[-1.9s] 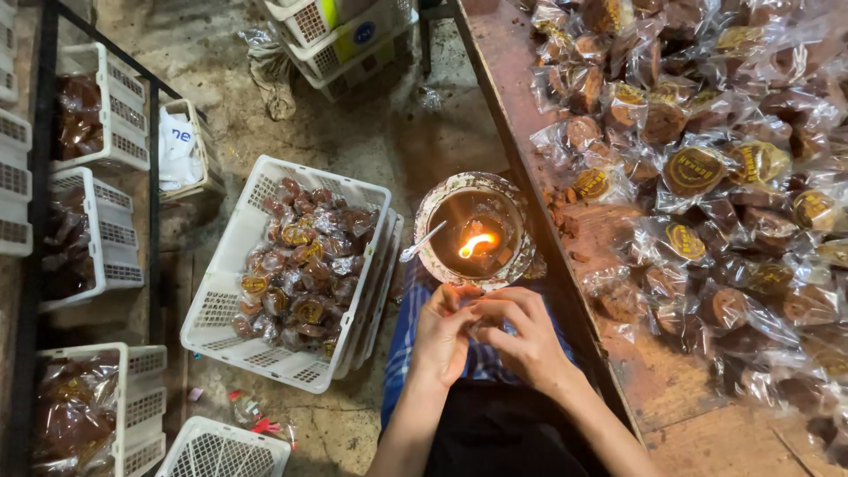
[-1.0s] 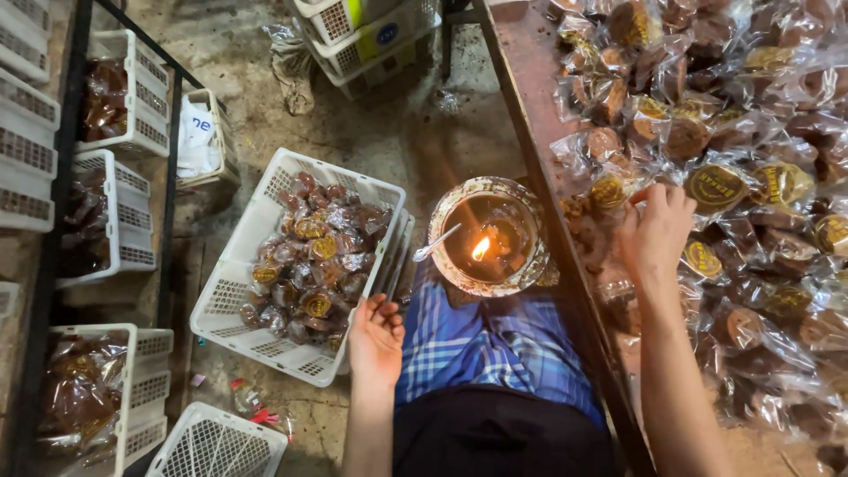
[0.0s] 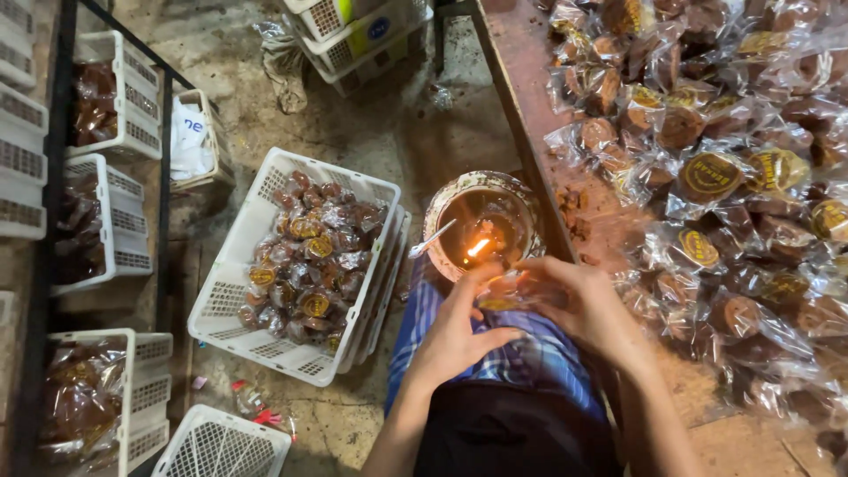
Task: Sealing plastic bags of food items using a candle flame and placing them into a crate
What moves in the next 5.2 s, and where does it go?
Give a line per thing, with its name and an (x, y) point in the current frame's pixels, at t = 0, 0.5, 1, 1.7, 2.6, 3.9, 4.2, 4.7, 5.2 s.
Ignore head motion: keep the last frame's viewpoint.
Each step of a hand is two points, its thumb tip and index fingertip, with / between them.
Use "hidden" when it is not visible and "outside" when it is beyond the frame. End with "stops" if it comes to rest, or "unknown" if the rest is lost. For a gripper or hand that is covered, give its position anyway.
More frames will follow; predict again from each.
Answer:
bagged brown cake with yellow label: (506, 291) (493, 295) (489, 311) (480, 234) (487, 247) (503, 239) (500, 245) (279, 258) hidden
bagged brown cake with large yellow label: (709, 178) (709, 178) (709, 178) (709, 178) (709, 178) (709, 178) (709, 178) (709, 178) (711, 159)
left hand: (522, 339)/(500, 268) (516, 322)/(498, 286) (476, 279)/(480, 286) (474, 242)/(476, 241) (443, 225)/(442, 218) (497, 261)/(476, 260) (487, 249)/(476, 245) (293, 277)/(260, 275) (440, 243)/(435, 230)
right hand: (533, 314)/(514, 263) (509, 295)/(507, 296) (482, 341)/(485, 285) (483, 289)/(480, 244) (488, 292)/(487, 267) (519, 276)/(527, 249) (496, 286)/(485, 263) (751, 191)/(693, 147) (692, 155)/(693, 156)

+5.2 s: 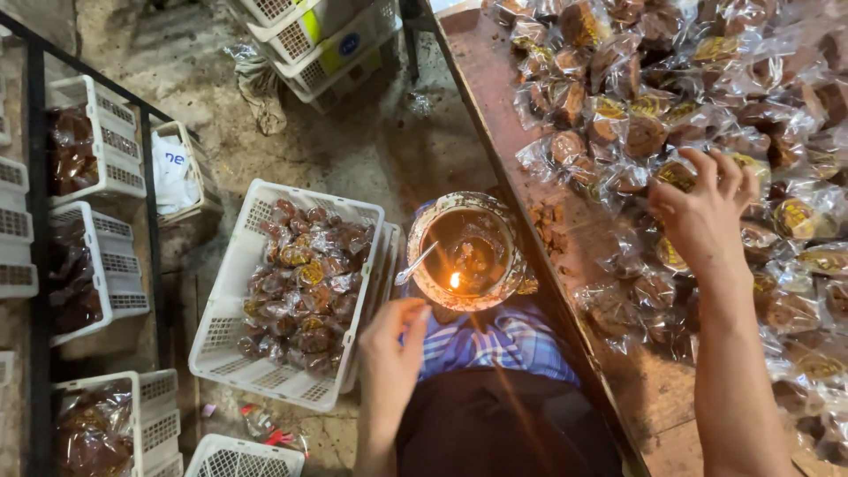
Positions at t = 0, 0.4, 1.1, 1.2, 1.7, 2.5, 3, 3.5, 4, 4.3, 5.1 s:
bagged brown cake with large yellow label: (677, 178) (546, 309) (483, 354) (483, 356) (471, 349) (479, 319) (484, 347) (455, 341) hidden hidden hidden
bagged brown cake with yellow label: (670, 254) (670, 254) (670, 254) (670, 254) (670, 254) (670, 254) (670, 254) (670, 254) (653, 255) (661, 245) (493, 329)
left hand: (427, 315)/(422, 302) (550, 352)/(518, 284) (477, 320)/(477, 324) (467, 318)/(467, 310) (454, 316)/(452, 321) (458, 308)/(453, 302) (489, 335)/(467, 331) (448, 327)/(451, 317) (346, 310)/(360, 306) (422, 305)/(431, 309) (492, 328)/(493, 323)
right hand: (651, 201)/(653, 203) (568, 285)/(581, 291) (500, 330)/(491, 310) (477, 358)/(504, 287) (472, 355)/(475, 334) (479, 326)/(489, 316) (484, 344)/(486, 356) (492, 353)/(498, 320) (657, 253)/(661, 253) (675, 252)/(684, 254) (510, 323)/(508, 328)

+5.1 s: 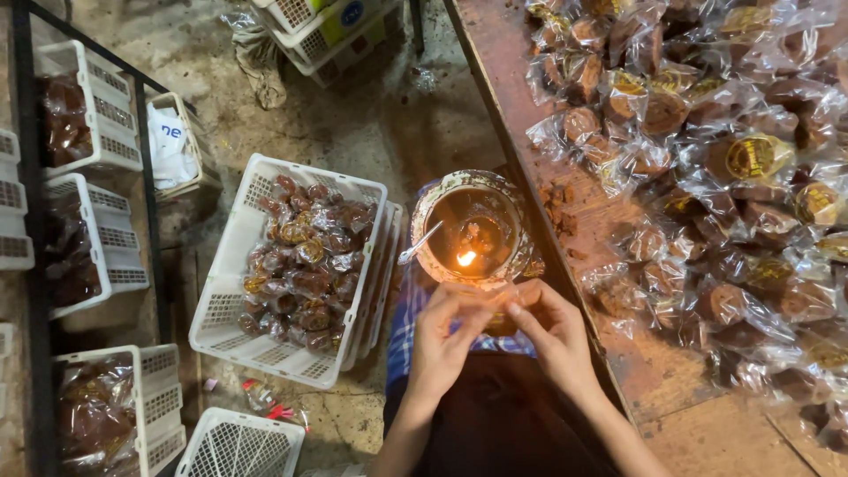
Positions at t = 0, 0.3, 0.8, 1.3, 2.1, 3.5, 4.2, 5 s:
bagged brown cake with yellow label: (493, 315) (475, 339) (484, 311) (479, 298) (384, 312) hidden hidden hidden
metal spoon: (421, 242) (421, 242) (421, 242) (421, 242) (421, 242) (413, 251) (432, 294) (442, 301)
left hand: (492, 314)/(493, 310) (463, 302)/(466, 295) (410, 271)/(421, 290) (441, 285)/(438, 283) (373, 296)/(362, 292) (392, 277)/(395, 272) (409, 328)/(414, 322) (427, 330)/(433, 325)
right hand: (510, 310)/(509, 314) (472, 350)/(487, 293) (475, 318)/(478, 297) (472, 299)/(476, 282) (478, 335)/(471, 318) (511, 292)/(503, 292) stops

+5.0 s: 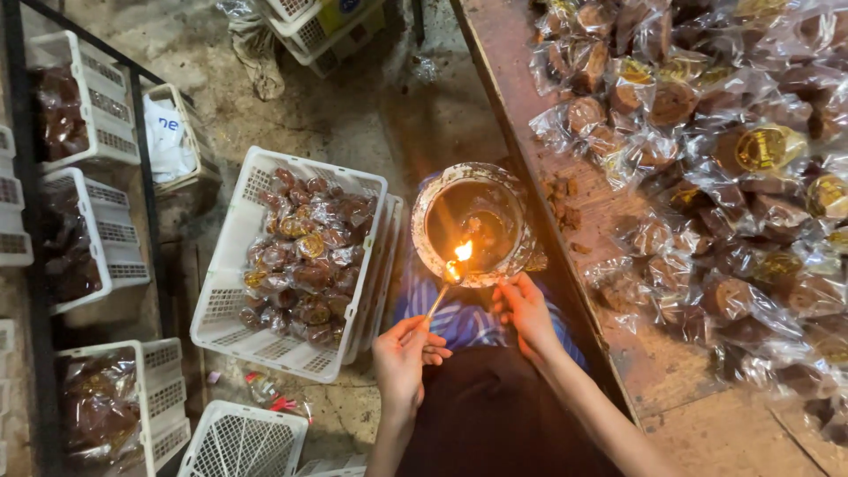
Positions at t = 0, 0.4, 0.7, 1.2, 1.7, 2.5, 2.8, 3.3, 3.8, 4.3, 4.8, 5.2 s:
metal spoon: (440, 295) (449, 290) (445, 290) (462, 299) (475, 300) (467, 295) (464, 295) (416, 267) (422, 242) (411, 258) stops
bagged round brown cake: (584, 115) (584, 115) (584, 115) (584, 115) (584, 115) (584, 115) (584, 115) (584, 115) (581, 112) (587, 145) (489, 300) (472, 307)
left hand: (426, 324)/(432, 319) (432, 319)/(439, 317) (426, 317)/(432, 313) (441, 329)/(448, 328) (455, 326)/(473, 327) (445, 316)/(462, 316) (444, 316)/(461, 319) (401, 299)/(408, 299) (413, 246)/(406, 250) (386, 251)/(393, 247) (482, 273)/(482, 271) (447, 262)/(448, 275)
right hand: (504, 284)/(503, 288) (502, 282)/(501, 290) (503, 283)/(502, 290) (503, 283)/(503, 292) (503, 284)/(501, 289) (504, 283)/(503, 290) (504, 283)/(503, 290) (507, 311)/(505, 328) (583, 158)/(575, 125) (622, 123)/(627, 124) (479, 311)/(507, 250) (464, 318)/(469, 292)

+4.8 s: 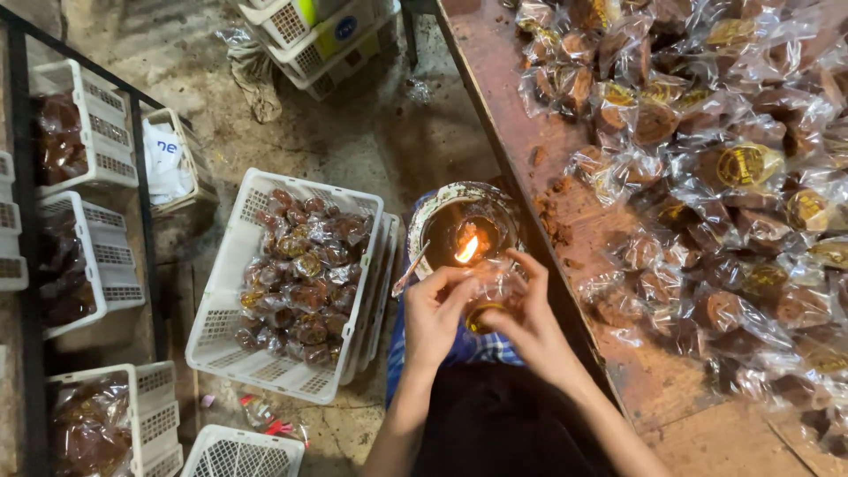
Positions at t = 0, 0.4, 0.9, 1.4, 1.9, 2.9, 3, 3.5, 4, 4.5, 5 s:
bagged round brown cake: (488, 307) (470, 316) (473, 296) (479, 307) (480, 313) hidden hidden hidden hidden hidden hidden
bagged round brown cake: (641, 168) (641, 168) (641, 168) (641, 168) (641, 168) (644, 172) (643, 180) (536, 258) (493, 309) (477, 322) (473, 306)
left hand: (480, 281)/(480, 280) (445, 272)/(447, 284) (431, 276)/(434, 282) (469, 282)/(469, 283) (486, 300)/(455, 307) (337, 303)/(345, 296) (343, 300)/(354, 296) (513, 318)/(468, 250) (508, 329)/(492, 302) (462, 281)/(466, 287) (433, 274)/(427, 272)
right hand: (478, 319)/(504, 259) (462, 327)/(467, 302) (471, 304)/(484, 290) (463, 319)/(471, 300) (478, 319)/(470, 333) (642, 181)/(642, 182) (662, 173)/(670, 173) (547, 245)/(548, 244) (529, 273)/(503, 252) (462, 336)/(482, 270) (468, 324)/(479, 302)

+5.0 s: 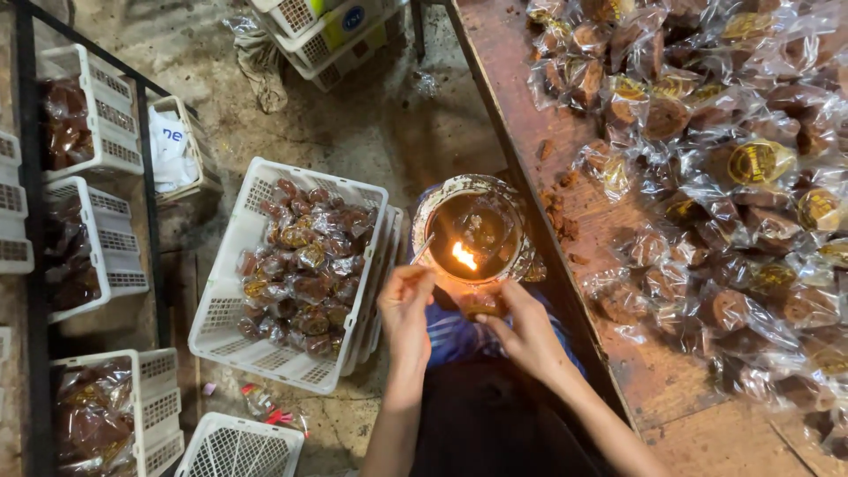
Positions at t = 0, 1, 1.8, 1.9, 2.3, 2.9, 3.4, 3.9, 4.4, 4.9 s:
bagged round brown cake: (477, 302) (482, 307) (440, 309) (386, 290) (294, 287) stops
bagged brown cake with yellow label: (627, 101) (627, 101) (627, 101) (627, 101) (627, 101) (508, 285) (470, 285) (480, 309) (460, 317) (472, 300)
left hand: (437, 271)/(431, 270) (461, 286)/(460, 282) (446, 290)/(434, 276) (372, 277)/(376, 272) (318, 297)/(326, 285) (435, 256)/(456, 245) (499, 313)/(479, 276) (478, 279)/(478, 281) (437, 269)/(439, 292) (422, 269)/(419, 263)
right hand: (470, 322)/(482, 301) (475, 321)/(481, 297) (483, 322)/(480, 302) (522, 270)/(524, 248) (639, 133)/(659, 98) (560, 263)/(543, 283) (481, 301)/(491, 258) (471, 320)/(497, 246) (461, 330)/(456, 283) (471, 313)/(480, 299)

